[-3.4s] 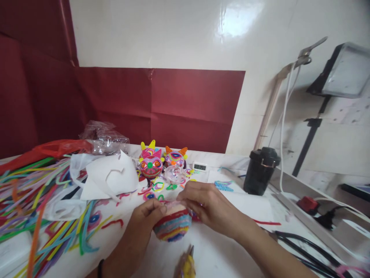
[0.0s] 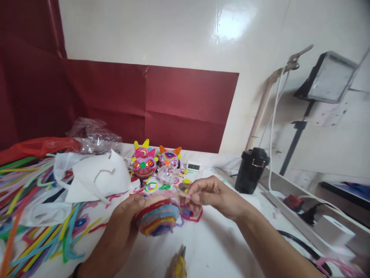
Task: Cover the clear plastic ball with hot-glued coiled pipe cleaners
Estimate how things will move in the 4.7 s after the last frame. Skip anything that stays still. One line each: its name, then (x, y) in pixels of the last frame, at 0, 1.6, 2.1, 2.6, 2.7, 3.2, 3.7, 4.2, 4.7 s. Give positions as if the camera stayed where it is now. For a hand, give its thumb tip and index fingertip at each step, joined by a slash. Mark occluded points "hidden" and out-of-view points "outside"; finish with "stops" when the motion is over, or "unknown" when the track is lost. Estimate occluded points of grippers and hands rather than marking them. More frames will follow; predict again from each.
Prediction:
ball covered in striped pipe cleaners: (158, 215) (151, 203) (149, 202) (150, 203) (150, 204) (160, 218) (161, 221) (162, 223) (163, 224)
yellow hot glue gun: (180, 267) hidden hidden outside (205, 254) (206, 215) (210, 208) (208, 210) (204, 211)
left hand: (149, 196)/(156, 200) (144, 198)/(139, 210) (141, 196)/(137, 207) (142, 195)/(138, 205) (143, 196)/(139, 207) (152, 204)/(147, 215) (152, 205)/(148, 217) stops

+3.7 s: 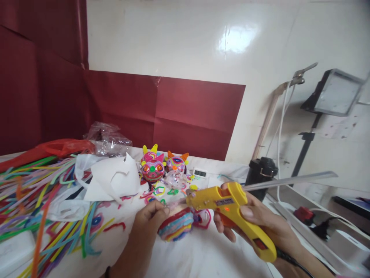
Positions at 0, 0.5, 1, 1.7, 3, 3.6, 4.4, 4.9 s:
yellow hot glue gun: (230, 207) (228, 209) (225, 209) (225, 214) (228, 209) (224, 216) (229, 209) (232, 208)
right hand: (240, 210)/(221, 197) (239, 213)/(222, 200) (237, 217)/(218, 198) (236, 220)/(224, 200) (238, 217)/(234, 201) (234, 226)/(232, 202) (239, 220)/(240, 203) (240, 215)/(240, 198)

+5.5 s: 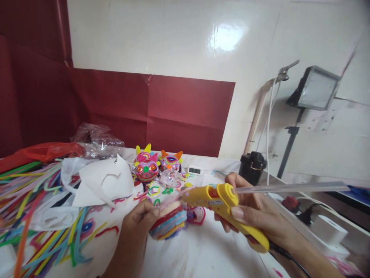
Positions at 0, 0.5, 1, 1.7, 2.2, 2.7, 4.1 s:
ball covered in striped pipe cleaners: (168, 220) (168, 219) (168, 219) (168, 220) (165, 213) (165, 212) (174, 222)
yellow hot glue gun: (222, 202) (222, 203) (223, 202) (232, 208) (232, 222) (178, 260) outside
right hand: (228, 210)/(232, 192) (232, 213)/(235, 194) (230, 209)/(234, 191) (241, 219)/(238, 195) (237, 242)/(237, 210) (171, 270)/(180, 271) (189, 199)/(193, 207)

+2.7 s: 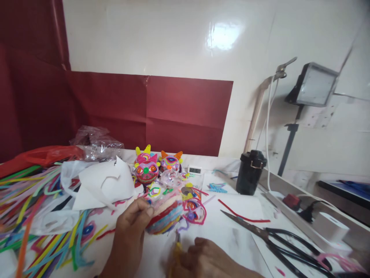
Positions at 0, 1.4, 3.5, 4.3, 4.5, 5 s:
ball covered in striped pipe cleaners: (165, 214) (174, 223) (175, 226) (179, 234) (176, 231) (175, 225)
yellow hot glue gun: (179, 261) outside stops
left hand: (156, 208)/(148, 219) (162, 213)/(155, 226) unknown
right hand: (173, 271)/(182, 272) (189, 200)/(194, 207) (190, 207)/(184, 208) (182, 225)/(175, 230) (182, 219)/(178, 217) (180, 224)/(181, 230)

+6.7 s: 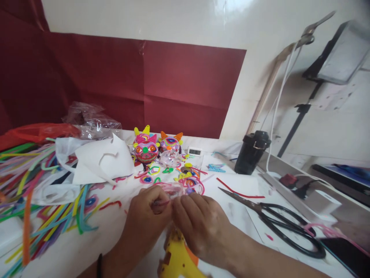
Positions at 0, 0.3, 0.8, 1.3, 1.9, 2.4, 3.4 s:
ball covered in striped pipe cleaners: (172, 194) (173, 197) (171, 196) (171, 197) (171, 199) (170, 202) (175, 207)
left hand: (170, 202)/(163, 212) (167, 201)/(160, 208) (169, 202)/(161, 209) (167, 204)/(160, 210) (165, 205)/(160, 210) (167, 195)/(161, 202) (172, 195)/(164, 206)
right hand: (178, 215)/(175, 215) (184, 192)/(184, 201) (178, 208)/(176, 212) (180, 213)/(173, 207) (176, 210)/(172, 208) (185, 188)/(182, 194) (190, 190)/(190, 196)

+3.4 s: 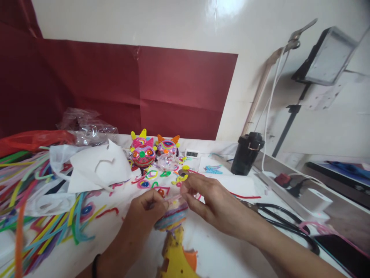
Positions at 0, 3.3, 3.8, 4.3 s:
ball covered in striped pipe cleaners: (172, 213) (156, 197) stops
yellow hot glue gun: (175, 260) (183, 192) (177, 224) (159, 248)
left hand: (169, 201)/(161, 212) (155, 183)/(155, 188) unknown
right hand: (186, 195)/(186, 201) (194, 200)/(201, 188) (188, 245)/(193, 227) (165, 234)/(167, 217)

